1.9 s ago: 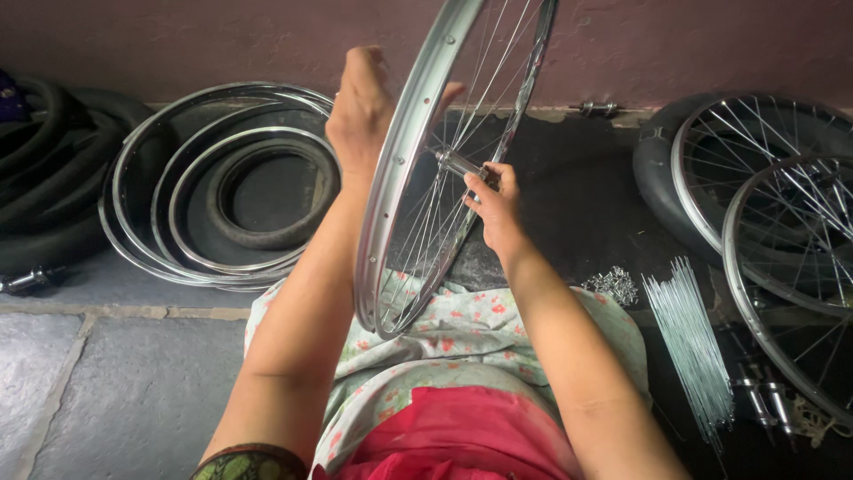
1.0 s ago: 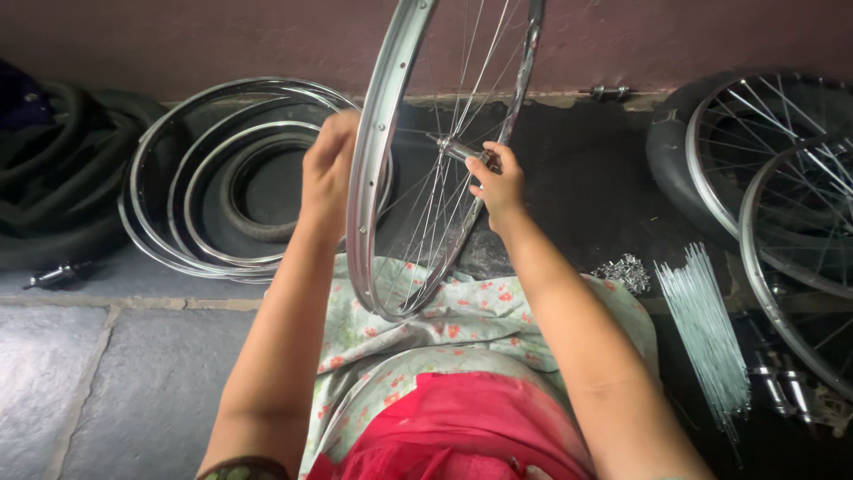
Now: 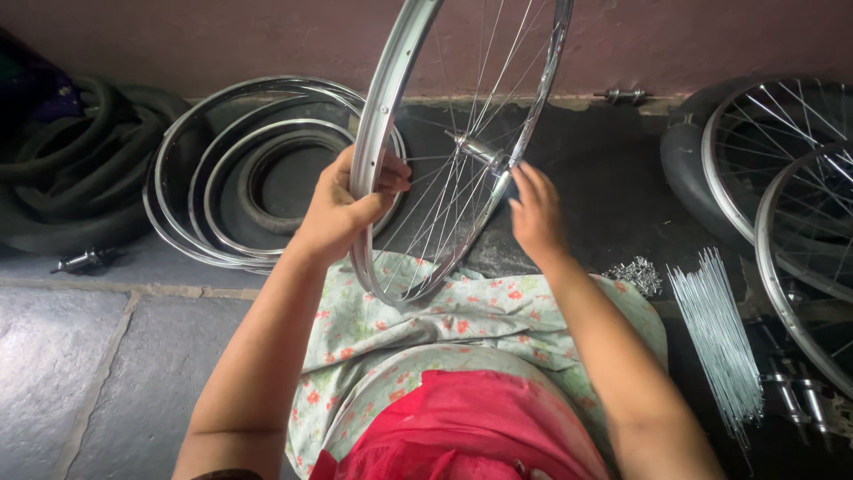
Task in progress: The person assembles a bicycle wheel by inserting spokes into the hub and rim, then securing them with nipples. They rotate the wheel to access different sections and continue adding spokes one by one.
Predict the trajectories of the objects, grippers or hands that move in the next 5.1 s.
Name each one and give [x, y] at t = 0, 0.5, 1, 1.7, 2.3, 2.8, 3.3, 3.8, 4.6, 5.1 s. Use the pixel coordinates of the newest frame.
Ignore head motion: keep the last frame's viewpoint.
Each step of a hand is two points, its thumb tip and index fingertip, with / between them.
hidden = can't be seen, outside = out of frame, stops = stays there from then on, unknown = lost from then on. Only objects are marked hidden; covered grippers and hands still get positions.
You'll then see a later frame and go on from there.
partly laced silver bicycle wheel: [467, 140] [426, 147] [428, 147] [451, 144] [508, 147] [513, 146] [489, 159] [477, 163] [422, 135] [441, 146]
thin steel spoke: [426, 159] [408, 168] [400, 168] hidden hidden hidden hidden hidden hidden hidden
left hand: [383, 203]/[393, 165] [341, 233]/[351, 174] [335, 231]/[343, 173] [370, 226]/[381, 174] [533, 226]/[519, 182] [528, 240]/[556, 233] [534, 243]/[557, 227] [523, 255]/[529, 250] [360, 226]/[340, 186] [353, 228]/[342, 183]
right hand: [514, 202]/[517, 171] [647, 305]/[665, 289] [661, 291]/[662, 291] [665, 296]/[677, 299] [495, 333]/[500, 328] [504, 338]/[507, 329] [488, 349]/[491, 340] [464, 356]/[468, 346] [442, 295]/[449, 294] [440, 227]/[434, 231]

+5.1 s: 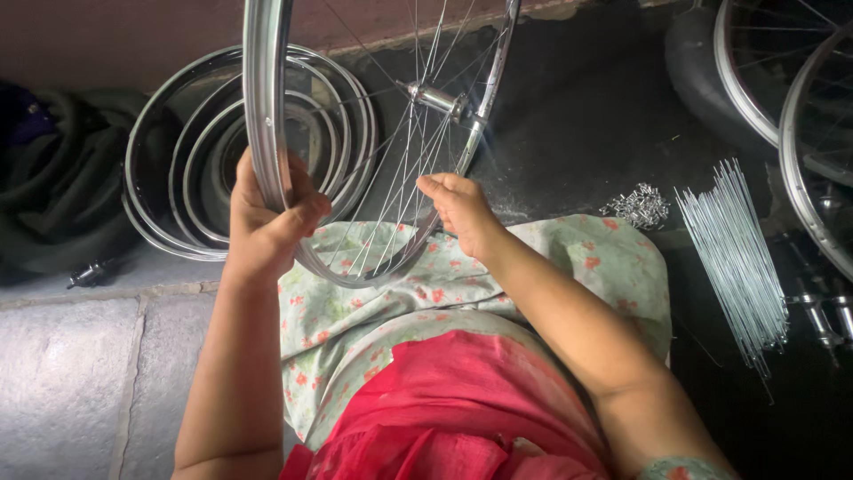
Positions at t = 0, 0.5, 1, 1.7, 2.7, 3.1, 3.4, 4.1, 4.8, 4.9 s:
partly laced silver bicycle wheel: [393, 99] [386, 102] [392, 101] [406, 98] [493, 89] [489, 88] [505, 87] [495, 91] stops
small metal spoke nipple: hidden hidden hidden hidden hidden hidden hidden [561, 240] [532, 195] [533, 197]
left hand: [315, 207]/[294, 162] [326, 217]/[300, 174] [327, 230]/[324, 188] [354, 215]/[344, 158] [505, 204]/[530, 183] [538, 194]/[543, 189] [525, 216]/[533, 209] [522, 191]/[534, 190] [529, 192]/[541, 192] [531, 192]/[542, 191]
right hand: [424, 184]/[420, 190] [418, 166]/[419, 177] [409, 142]/[399, 157] [573, 174]/[566, 163] [525, 279]/[525, 283] [522, 281]/[526, 285] [532, 289]/[532, 288] [582, 251]/[582, 236] [539, 202]/[537, 191] [540, 205]/[536, 194]

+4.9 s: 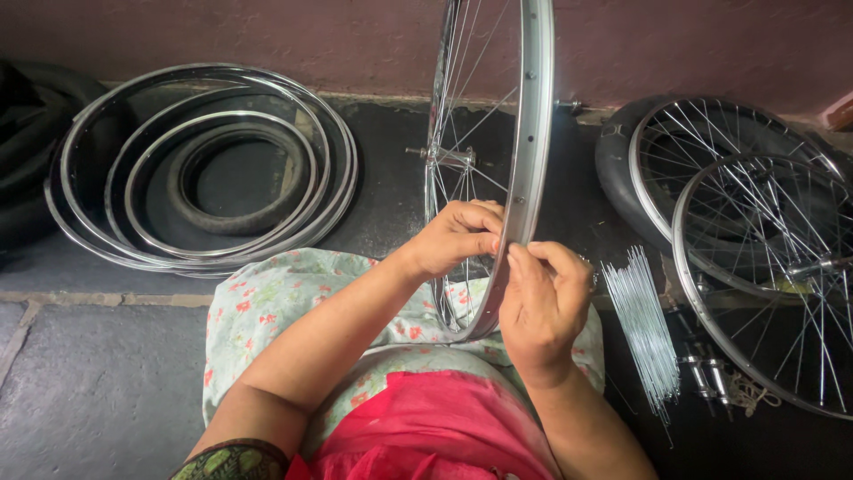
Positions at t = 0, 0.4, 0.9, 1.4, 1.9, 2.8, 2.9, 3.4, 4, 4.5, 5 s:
small metal spoke nipple: [510, 247] [500, 251] [499, 240] [543, 260] [506, 248] [510, 248] [511, 249] [512, 248] [499, 248] stops
left hand: [500, 245]/[507, 246] [493, 242]/[504, 241] [485, 237]/[495, 237] [499, 240]/[506, 240] [498, 241]/[507, 242] [502, 241]/[509, 242] [503, 241]/[511, 243] [502, 243]/[511, 244] [493, 240]/[505, 241] stops
right hand: [514, 254]/[515, 243] [506, 252]/[513, 246] [498, 247]/[502, 238] [543, 256]/[553, 254] [510, 247]/[519, 245] [514, 251]/[519, 245] [514, 251]/[519, 246] [515, 251]/[519, 247] [504, 271]/[500, 251] [501, 279]/[514, 253] [495, 295]/[529, 270]

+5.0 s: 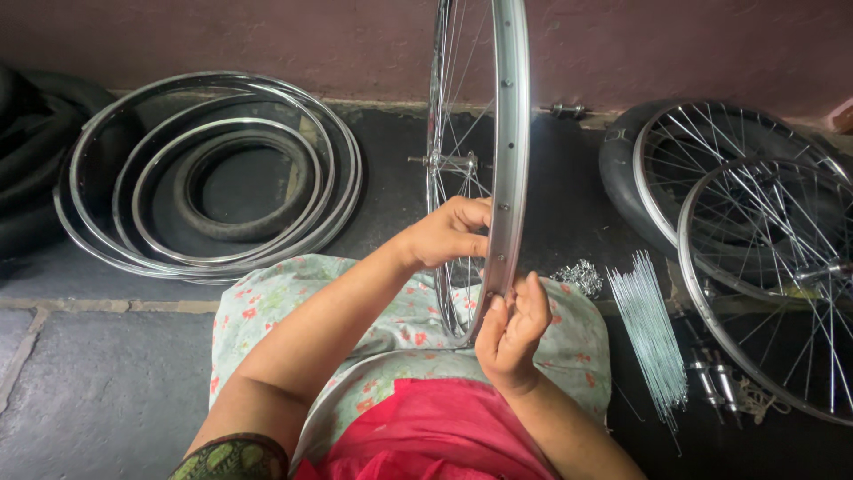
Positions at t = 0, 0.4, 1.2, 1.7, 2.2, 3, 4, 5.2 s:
partly laced silver bicycle wheel: [476, 163] [477, 161] [476, 161] [475, 160] [474, 159] [438, 154] [432, 145] [399, 132]
left hand: [495, 252]/[510, 244] [499, 246]/[516, 249] [493, 239]/[514, 247] [495, 243]/[508, 257] [485, 206]/[488, 198] [454, 200]/[415, 121] [321, 234]/[304, 201] [276, 186]/[261, 162]
right hand: [500, 300]/[534, 276] [494, 302]/[524, 273] [492, 302]/[519, 272] [491, 302]/[517, 272] [491, 302]/[516, 272] [417, 296]/[427, 250] [651, 366]/[657, 373] [593, 201]/[609, 178]

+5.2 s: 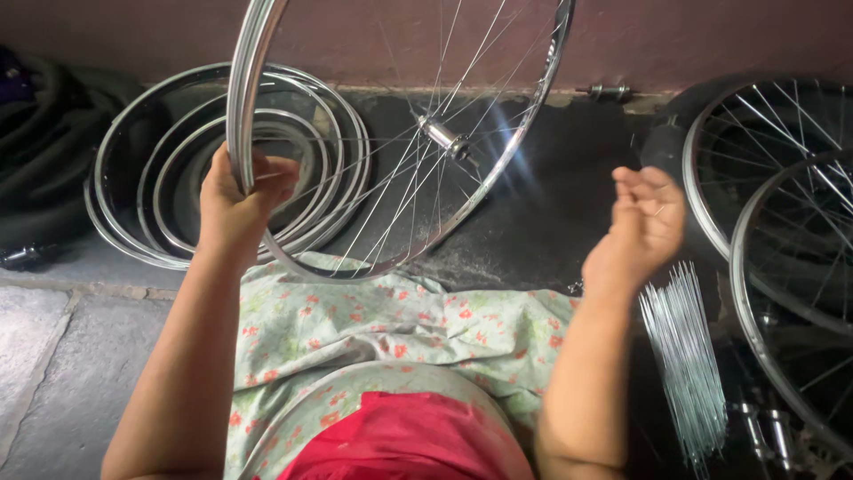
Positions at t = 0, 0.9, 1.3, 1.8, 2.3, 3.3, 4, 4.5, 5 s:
partly laced silver bicycle wheel: [407, 123] [390, 127] [396, 126] [410, 122] [460, 146] [443, 151] [433, 150] [425, 145] [399, 144]
thin steel spoke: hidden [516, 189] [525, 197] [505, 163] [477, 152] [380, 140] [394, 125] [373, 149] [363, 193]
left hand: [279, 181]/[262, 156] [249, 197]/[232, 172] [256, 204]/[237, 181] [291, 214]/[277, 192] [323, 264]/[344, 219] [324, 122]/[326, 119] [389, 86]/[373, 84] [341, 136]/[354, 107] [336, 246]/[329, 207]
right hand: [626, 202]/[647, 176] [625, 240]/[576, 235] [585, 219]/[568, 215] [536, 171]/[531, 171] [482, 158]/[515, 143] [468, 164]/[496, 142] [458, 162]/[472, 145] [459, 159]/[473, 139] [448, 166]/[450, 139]

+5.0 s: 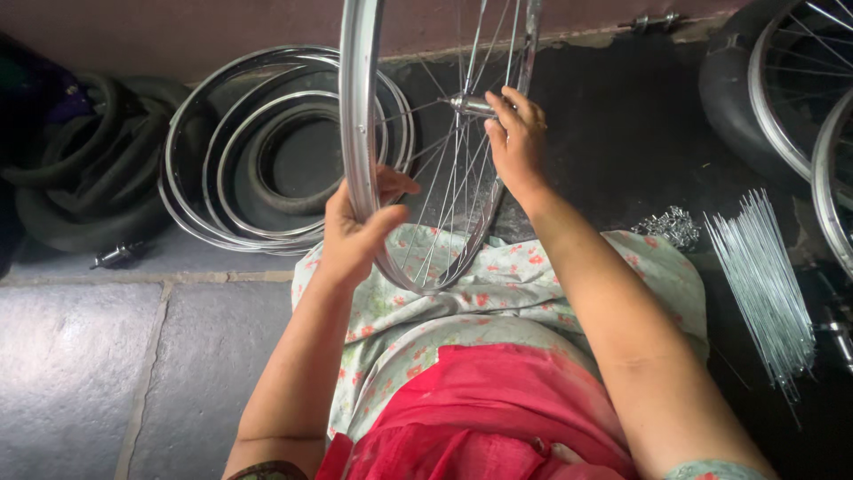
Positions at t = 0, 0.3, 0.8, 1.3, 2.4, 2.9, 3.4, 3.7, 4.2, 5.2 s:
partly laced silver bicycle wheel: [445, 107] [440, 104] [427, 101] [421, 101] [526, 108] [536, 102] [526, 105] [525, 108] [519, 111] [516, 109]
small metal spoke nipple: hidden hidden hidden hidden hidden hidden hidden [634, 240] [579, 218] [571, 211]
left hand: [403, 211]/[392, 174] [376, 219]/[385, 177] [358, 227]/[364, 180] [354, 223]/[359, 176] [537, 213]/[557, 201] [584, 196]/[583, 200] [566, 202]/[568, 202] [570, 210]/[570, 208] [566, 205]/[571, 203] [565, 198]/[571, 197]
right hand: [489, 126]/[490, 97] [594, 184]/[605, 153] [652, 237]/[655, 219] [640, 233]/[643, 224] [519, 309]/[513, 301] [527, 312]/[522, 306] [539, 313]/[537, 307] [633, 264]/[637, 250] [585, 228]/[587, 218] [575, 221]/[576, 212]

